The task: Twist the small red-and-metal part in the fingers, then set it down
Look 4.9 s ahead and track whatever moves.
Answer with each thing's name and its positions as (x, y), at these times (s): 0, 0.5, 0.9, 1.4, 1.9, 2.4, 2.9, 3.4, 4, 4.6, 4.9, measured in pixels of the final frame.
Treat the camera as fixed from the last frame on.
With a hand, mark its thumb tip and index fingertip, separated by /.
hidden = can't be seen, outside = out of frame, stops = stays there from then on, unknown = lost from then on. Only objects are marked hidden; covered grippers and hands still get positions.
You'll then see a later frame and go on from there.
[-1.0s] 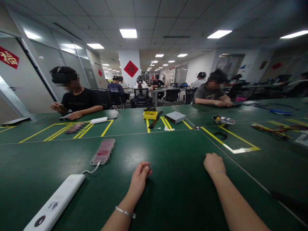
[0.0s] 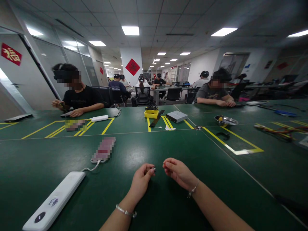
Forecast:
small orange-red cap: (164, 166) (163, 163) (163, 165) (163, 166) (160, 168) (155, 170) (160, 171) (160, 173) hidden hidden hidden
right hand: (166, 164)/(165, 164) (165, 165)/(164, 161) (163, 168)/(162, 163) (163, 167)/(160, 165) (161, 172)/(157, 168) (159, 174)/(153, 164) (163, 174)/(158, 160) (163, 174)/(157, 165) (160, 176)/(153, 169) (160, 172)/(155, 172) (160, 171)/(156, 172)

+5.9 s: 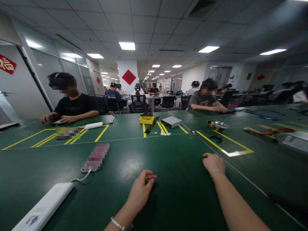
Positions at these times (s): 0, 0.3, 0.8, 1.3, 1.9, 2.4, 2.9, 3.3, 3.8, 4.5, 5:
small red-and-metal switch: hidden (209, 159) (209, 159) (198, 156) (185, 153) (151, 177) (149, 173) (151, 174) stops
small orange-red cap: hidden (209, 161) (209, 161) (209, 161) (209, 161) (209, 161) (189, 161) (176, 161) (169, 165) (156, 172) (154, 173)
left hand: (153, 179)/(153, 175) (152, 181)/(152, 170) (151, 187)/(153, 170) (152, 187)/(153, 171) (154, 182)/(155, 173) (150, 173)/(152, 175) (149, 171)/(149, 171) (152, 175)/(151, 172) (153, 178)/(153, 176) stops
right hand: (207, 159)/(203, 156) (186, 157)/(184, 150) (176, 161)/(171, 155) (209, 159)/(204, 157) (186, 155)/(183, 154) (163, 171)/(160, 162) (210, 158)/(213, 160) (176, 160)/(177, 159) (158, 173)/(159, 173) (156, 168)/(156, 169) (154, 169)/(153, 171)

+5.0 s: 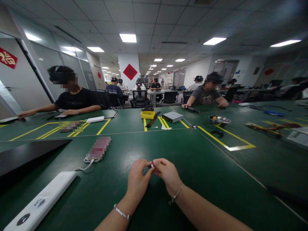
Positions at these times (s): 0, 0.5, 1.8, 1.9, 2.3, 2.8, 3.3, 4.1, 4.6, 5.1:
small red-and-metal switch: (152, 166) (150, 164) (148, 164) (149, 165) (173, 161) (194, 158) (214, 155) (186, 155) (169, 155) (150, 164)
small orange-red cap: (153, 163) (152, 162) (151, 161) (151, 163) (174, 160) (195, 157) (214, 154) stops
left hand: (152, 168)/(152, 165) (150, 167)/(150, 164) (149, 166)/(149, 163) (150, 167)/(150, 164) (149, 168)/(147, 160) (149, 169)/(149, 162) (151, 172)/(153, 162) (152, 175)/(154, 166) (152, 169)/(153, 162) (150, 165)/(151, 166)
right hand: (154, 160)/(153, 163) (157, 159)/(152, 161) (154, 161)/(150, 163) (152, 162)/(150, 163) (202, 147)/(200, 148) (216, 152)/(218, 151) (155, 172)/(152, 161) (214, 154)/(212, 151) (170, 158)/(168, 156) (174, 156)/(173, 147)

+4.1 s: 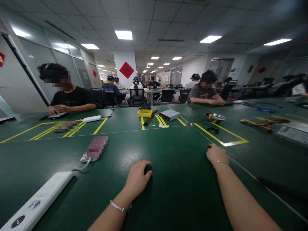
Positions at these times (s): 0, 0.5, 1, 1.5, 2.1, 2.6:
small red-and-metal switch: (183, 152) (166, 152) (148, 161) (149, 162) (147, 161) (150, 161)
small orange-red cap: (209, 150) (209, 150) (209, 150) (190, 153) (156, 159) (154, 160)
left hand: (150, 172)/(151, 164) (150, 166)/(151, 159) (147, 162)/(149, 163) stops
right hand: (210, 150)/(208, 147) (168, 155)/(165, 153) (172, 153)/(170, 144) (201, 150)/(200, 150) (158, 159)/(157, 156) (155, 158)/(154, 158)

